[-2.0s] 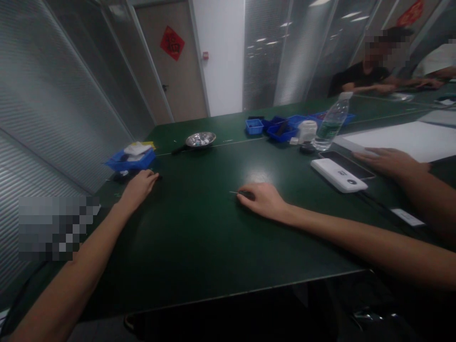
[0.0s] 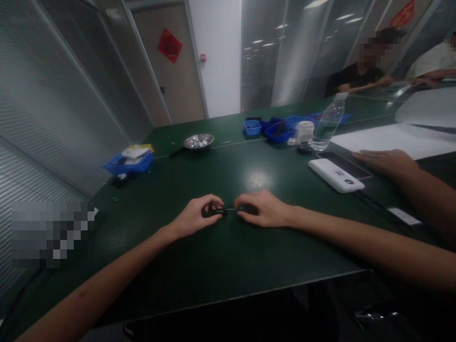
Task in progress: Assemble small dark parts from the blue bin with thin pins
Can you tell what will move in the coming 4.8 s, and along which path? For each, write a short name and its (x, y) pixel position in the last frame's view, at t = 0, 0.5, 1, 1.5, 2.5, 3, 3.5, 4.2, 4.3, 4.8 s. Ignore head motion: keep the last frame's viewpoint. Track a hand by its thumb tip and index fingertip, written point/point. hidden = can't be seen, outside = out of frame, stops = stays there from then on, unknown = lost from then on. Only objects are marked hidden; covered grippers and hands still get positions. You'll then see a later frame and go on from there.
dark-handled tool with thin metal tip: (244, 209) (244, 210) (240, 211) (243, 196) stops
small black plastic part: (217, 212) (216, 212) (220, 214) (220, 213) (148, 183) stops
left hand: (217, 223)/(220, 214) (217, 219)/(221, 212) (221, 226)/(224, 211) (220, 225)/(221, 219) (141, 190)/(144, 186) (139, 191)/(138, 193) (143, 186)/(142, 184) (147, 189)/(145, 187) stops
right hand: (239, 222)/(233, 216) (238, 224)/(232, 217) (234, 221)/(229, 215) (237, 207)/(236, 201) stops

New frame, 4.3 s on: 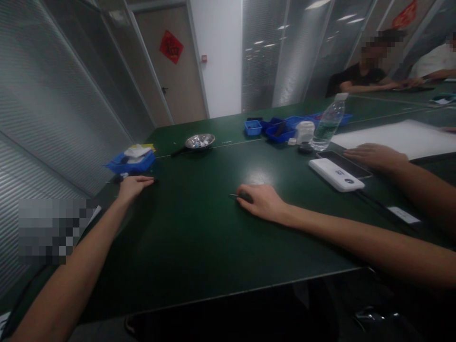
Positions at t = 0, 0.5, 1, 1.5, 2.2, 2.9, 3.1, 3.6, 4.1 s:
dark-handled tool with thin metal tip: (244, 197) (244, 196) (244, 197) (244, 197) (241, 200) (243, 205) stops
small black plastic part: (155, 181) (155, 181) (155, 181) (156, 179) (211, 199) (216, 206) stops
left hand: (149, 188)/(148, 186) (149, 187)/(150, 186) (150, 188)/(154, 188) (151, 188)/(152, 186) (205, 207)/(207, 206) (218, 217)/(220, 213) (218, 218)/(220, 214) (221, 221)/(223, 216) (215, 220)/(225, 213)
right hand: (238, 208)/(236, 202) (238, 207)/(236, 202) (237, 208)/(236, 202) (238, 208)/(236, 203) (235, 213)/(232, 205) (236, 218)/(232, 213) (233, 214)/(230, 212) (229, 219)/(226, 216) (233, 218)/(229, 216)

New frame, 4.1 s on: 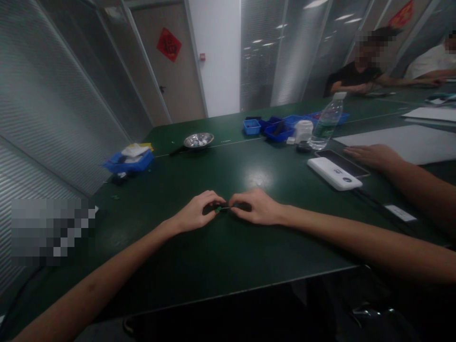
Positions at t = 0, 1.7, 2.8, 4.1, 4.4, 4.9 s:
dark-handled tool with thin metal tip: (240, 206) hidden (269, 258) (258, 183) stops
small black plastic part: (215, 207) (162, 180) (161, 181) stops
left hand: (214, 219)/(224, 212) (158, 188)/(161, 185) (157, 190)/(158, 189) (152, 185)/(152, 183) (154, 186)/(154, 184) (157, 188)/(154, 187)

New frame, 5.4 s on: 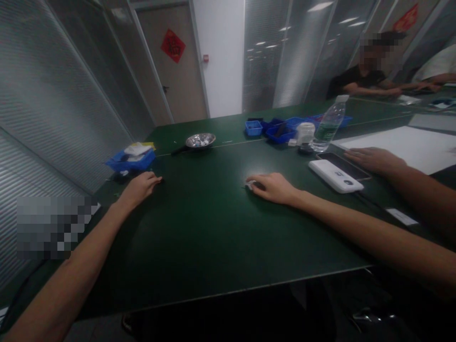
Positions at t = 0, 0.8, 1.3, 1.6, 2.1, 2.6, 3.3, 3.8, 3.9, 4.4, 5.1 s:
dark-handled tool with thin metal tip: (258, 184) (248, 197) (246, 208) (244, 207) (244, 207) (245, 203) (250, 193) stops
small black plastic part: (161, 180) (212, 199) (219, 208) (219, 208) (222, 212) (223, 211) (229, 216) (153, 180) stops
left hand: (155, 190)/(159, 188) (206, 207)/(211, 206) (221, 218)/(223, 215) (221, 219)/(222, 215) (225, 224)/(227, 219) (221, 225)/(229, 213) (224, 226)/(234, 222) (154, 189)/(155, 184) (146, 188)/(148, 184) (141, 188)/(141, 188) (146, 185)/(145, 182)
right hand: (251, 194)/(244, 189) (240, 210)/(236, 204) (240, 218)/(233, 212) (238, 219)/(231, 214) (236, 222)/(231, 217) (236, 215)/(231, 211) (241, 202)/(240, 199) stops

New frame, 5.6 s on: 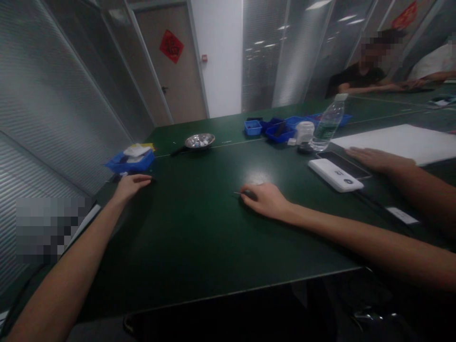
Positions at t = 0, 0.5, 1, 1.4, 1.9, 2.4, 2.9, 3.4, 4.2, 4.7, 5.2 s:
dark-handled tool with thin metal tip: (249, 194) (248, 194) (248, 194) (247, 197) (243, 205) (241, 206) (244, 205) (249, 203) (247, 205) stops
small black plastic part: (152, 181) (152, 181) (152, 180) (178, 183) (216, 205) (222, 209) (218, 207) (214, 203) (142, 179) (146, 178) (147, 180)
left hand: (147, 189)/(145, 184) (147, 187)/(146, 185) (149, 190)/(149, 189) (174, 192)/(176, 191) (218, 218)/(221, 206) (223, 221)/(227, 211) (221, 218)/(227, 207) (216, 214)/(220, 211) (143, 186)/(144, 185) (146, 190)/(144, 191) (140, 185)/(137, 182)
right hand: (241, 204)/(239, 200) (241, 204)/(239, 200) (241, 204)/(239, 201) (238, 208)/(234, 202) (237, 217)/(231, 211) (236, 218)/(230, 215) (237, 217)/(230, 212) (240, 214)/(234, 210) (239, 217)/(234, 211) stops

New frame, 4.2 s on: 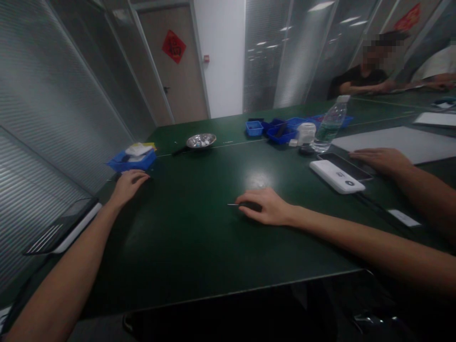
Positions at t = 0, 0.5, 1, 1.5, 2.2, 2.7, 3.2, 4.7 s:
small black plastic part: (143, 178) (148, 177) (148, 179) (148, 179) (148, 179) (150, 178) (218, 205) (221, 209)
left hand: (145, 185)/(146, 184) (147, 189)/(145, 190) (142, 184)/(139, 181) (144, 186)/(140, 185) (146, 188)/(144, 186) (145, 187)/(145, 187) (215, 215)/(219, 214) (223, 219)/(225, 211)

